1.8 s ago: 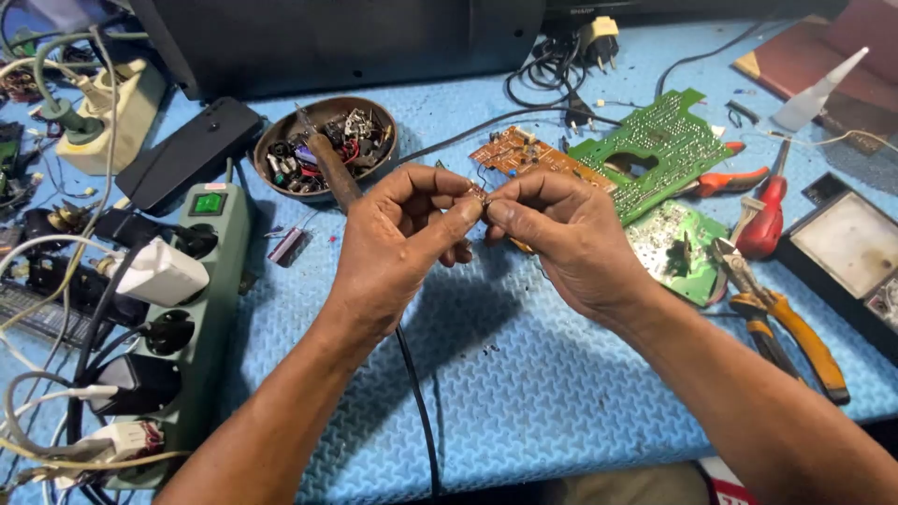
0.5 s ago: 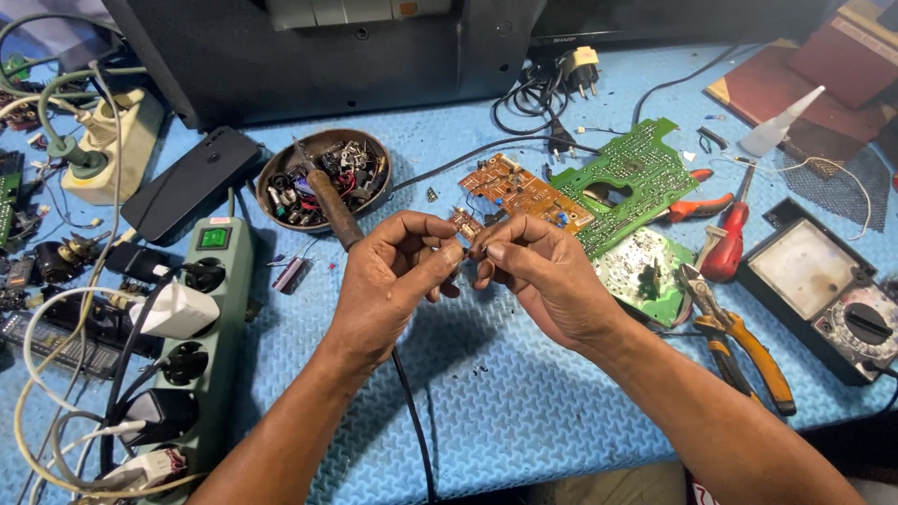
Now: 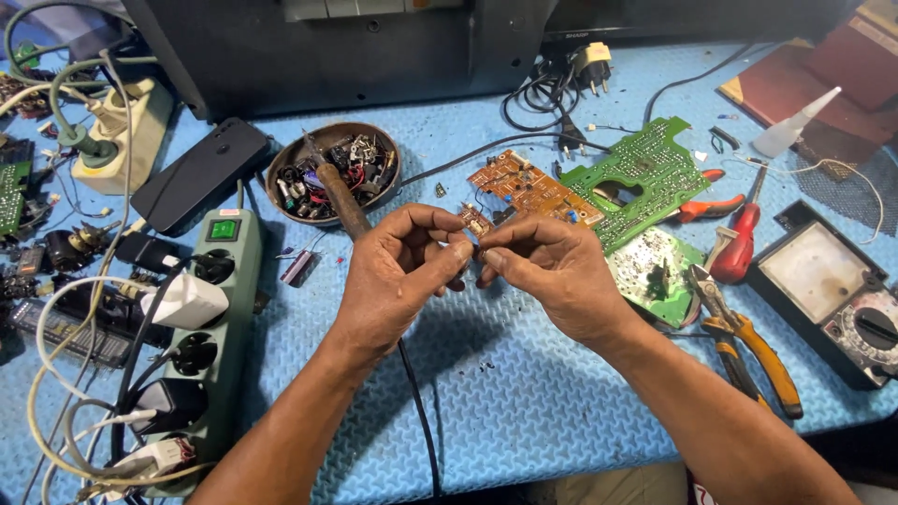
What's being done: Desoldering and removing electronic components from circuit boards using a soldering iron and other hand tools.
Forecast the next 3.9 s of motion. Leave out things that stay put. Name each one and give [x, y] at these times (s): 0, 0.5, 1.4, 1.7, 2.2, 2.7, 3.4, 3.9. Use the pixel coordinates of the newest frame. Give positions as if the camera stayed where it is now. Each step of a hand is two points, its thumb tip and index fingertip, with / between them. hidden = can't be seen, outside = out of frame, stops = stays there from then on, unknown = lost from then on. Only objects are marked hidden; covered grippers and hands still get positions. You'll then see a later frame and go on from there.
small electronic component with wire leads: [476, 248] [475, 249] [486, 253] [483, 259] [486, 260] [478, 254] [468, 230] [328, 369]
left hand: [461, 245]/[461, 228] [470, 249]/[460, 227] [476, 255]/[484, 244] [480, 256]/[487, 251] [467, 260]/[480, 266] [449, 263]/[465, 262] [273, 447]/[267, 438] [368, 477]/[348, 409]
right hand: [485, 257]/[487, 243] [484, 261]/[484, 243] [494, 256]/[496, 246] [490, 268]/[494, 260] [493, 268]/[492, 266] [496, 256]/[498, 240] [474, 230]/[476, 224] [334, 373]/[334, 369]

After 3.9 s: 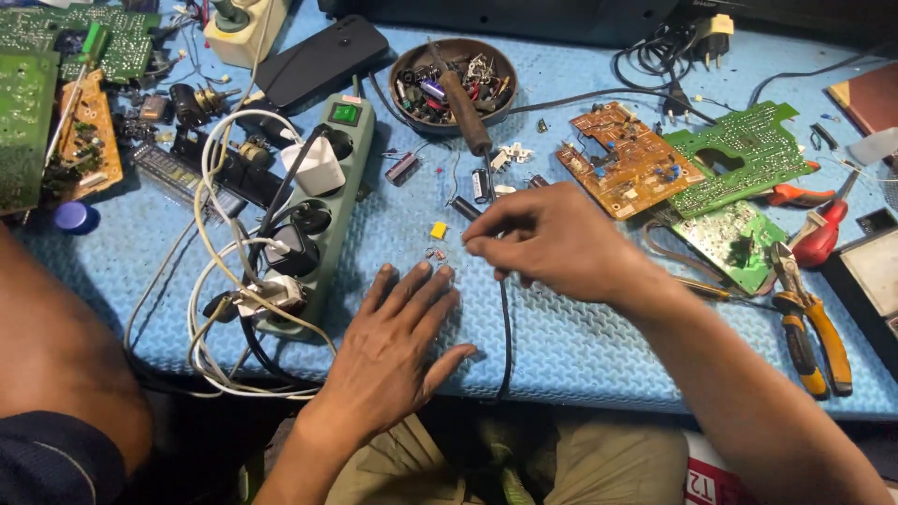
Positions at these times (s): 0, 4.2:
yellow and green circuit board with ribbon cable: [730, 241] [721, 215]
right hand: [470, 248]/[464, 248] [727, 246]/[749, 241]

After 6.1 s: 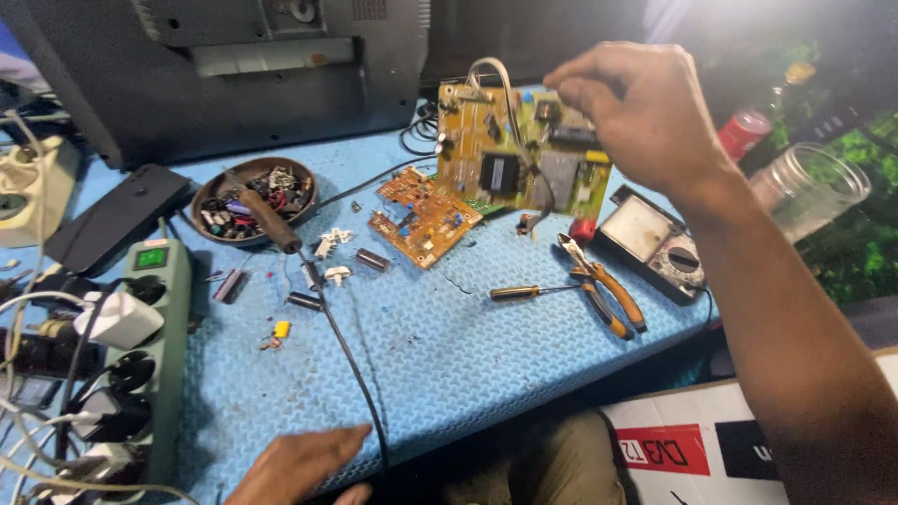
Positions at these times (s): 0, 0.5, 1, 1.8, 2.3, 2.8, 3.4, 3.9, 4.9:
yellow and green circuit board with ribbon cable: [522, 149] [420, 235] [404, 286] [381, 313] [382, 326] [385, 331] [398, 340] [407, 345] [440, 345]
left hand: [365, 487]/[362, 439] [335, 293]/[352, 261] [383, 338]/[371, 342] [391, 369]/[375, 354] [374, 376]/[360, 343] [392, 384]/[371, 375] [387, 381]/[374, 353] [375, 389]/[384, 353] [338, 397]/[327, 364]
right hand: [563, 82]/[549, 81] [488, 198]/[478, 187] [476, 248]/[466, 236] [451, 336]/[456, 327] [488, 283]/[487, 277] [499, 344]/[482, 341] [493, 353]/[484, 357] [519, 367]/[502, 357] [520, 321]/[518, 279]

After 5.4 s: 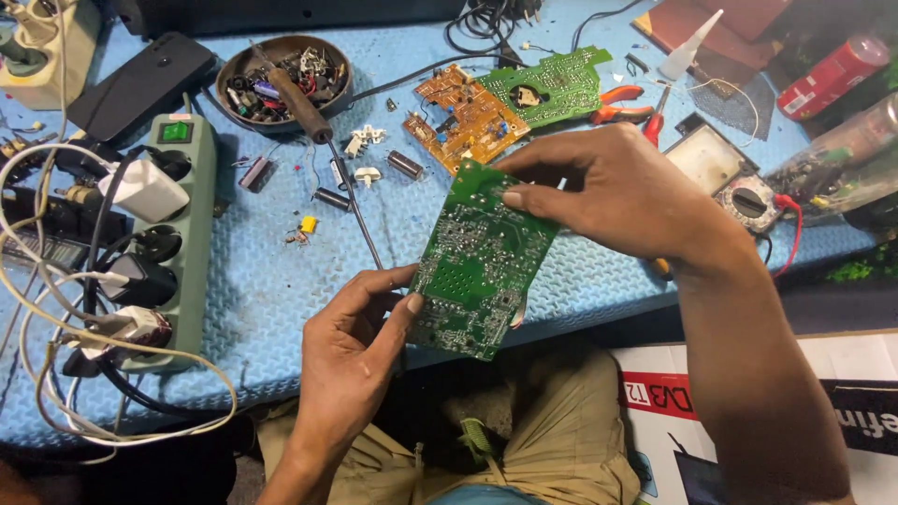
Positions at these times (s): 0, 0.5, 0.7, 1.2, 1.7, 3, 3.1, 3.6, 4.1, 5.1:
yellow and green circuit board with ribbon cable: [480, 261] [461, 263] [454, 271] [464, 266] [461, 262] [473, 266] [477, 265] [461, 253] [464, 263] [506, 238]
small screwdriver with dark handle: [562, 219] [562, 219] [562, 219] [551, 217] [612, 155] [736, 206] [748, 211] [462, 350] [436, 343] [407, 338]
left hand: [415, 299]/[418, 273] [423, 326]/[412, 283] [426, 325]/[412, 281] [449, 327]/[427, 277] [444, 330]/[443, 337] [470, 331]/[444, 285] [486, 326]/[461, 276] [490, 385]/[464, 307] [437, 337]/[450, 331] [417, 354]/[418, 316]
right hand: [508, 198]/[495, 176] [459, 196]/[457, 175] [500, 200]/[498, 178] [573, 227]/[562, 207] [633, 177]/[623, 126] unknown

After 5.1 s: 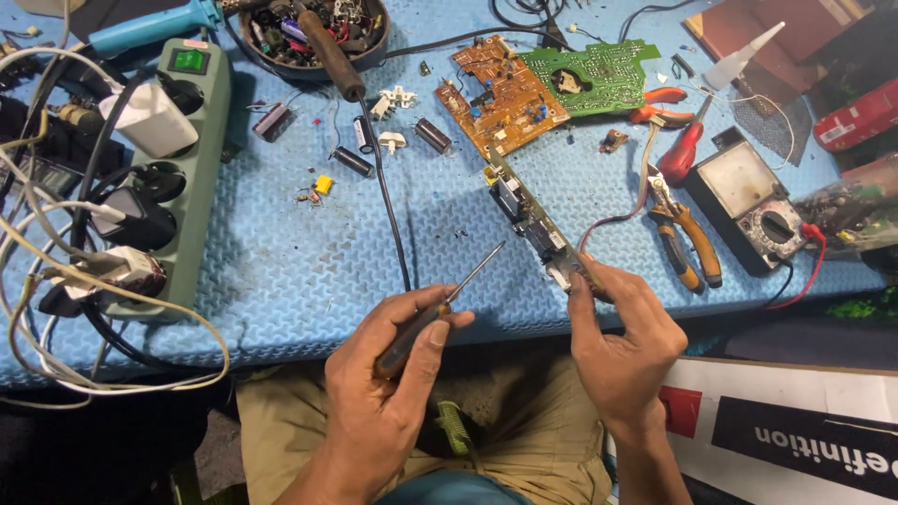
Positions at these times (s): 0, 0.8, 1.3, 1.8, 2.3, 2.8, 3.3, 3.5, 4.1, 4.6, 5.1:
yellow and green circuit board with ribbon cable: [536, 224] [496, 231] [501, 239] [499, 240] [496, 241] [481, 257] [490, 265] [492, 266] [498, 268] [509, 264] [509, 263]
small screwdriver with dark handle: [432, 316] [448, 305] [447, 272] [448, 273] [450, 275] [413, 315] [428, 325] stops
left hand: [437, 333]/[440, 294] [464, 324]/[456, 276] [471, 278]/[463, 241] [470, 277]/[464, 246] [473, 274]/[468, 247] [429, 330]/[419, 283] [440, 342]/[424, 307] [444, 343]/[428, 310] [440, 349]/[431, 324] [432, 350]/[426, 323] [432, 354]/[424, 325]
right hand: [578, 276]/[585, 262] [537, 294]/[537, 277] [556, 284]/[561, 263] [554, 285]/[557, 263] [547, 291]/[548, 270] [541, 322]/[500, 308] [524, 329]/[505, 327] [535, 331]/[510, 327] [545, 343]/[507, 336] stops

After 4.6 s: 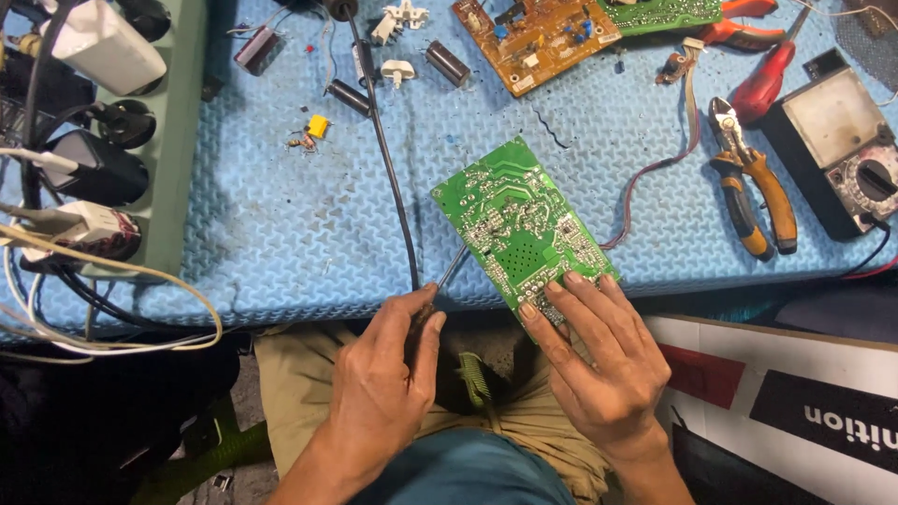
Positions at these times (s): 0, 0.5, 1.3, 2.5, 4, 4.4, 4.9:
yellow and green circuit board with ribbon cable: [523, 234] [524, 233] [515, 235] [462, 312] [431, 289] stops
small screwdriver with dark handle: [432, 302] [435, 299] [448, 279] [446, 307] [436, 289] [426, 319] [441, 297]
wooden-handled soldering iron: [341, 8] [341, 8] [341, 8] [341, 8] outside [386, 116] [322, 364]
left hand: [436, 324]/[430, 293] [437, 327]/[428, 294] [449, 307]/[440, 275] [457, 322]/[439, 277] [446, 355]/[421, 292] [386, 387]/[363, 324] [394, 348]/[412, 340]
right hand: [558, 319]/[523, 311] [561, 319]/[526, 313] [548, 312]/[524, 310] [559, 202]/[522, 183] [405, 20]/outside [415, 203]/[422, 126] [358, 466]/[370, 415]

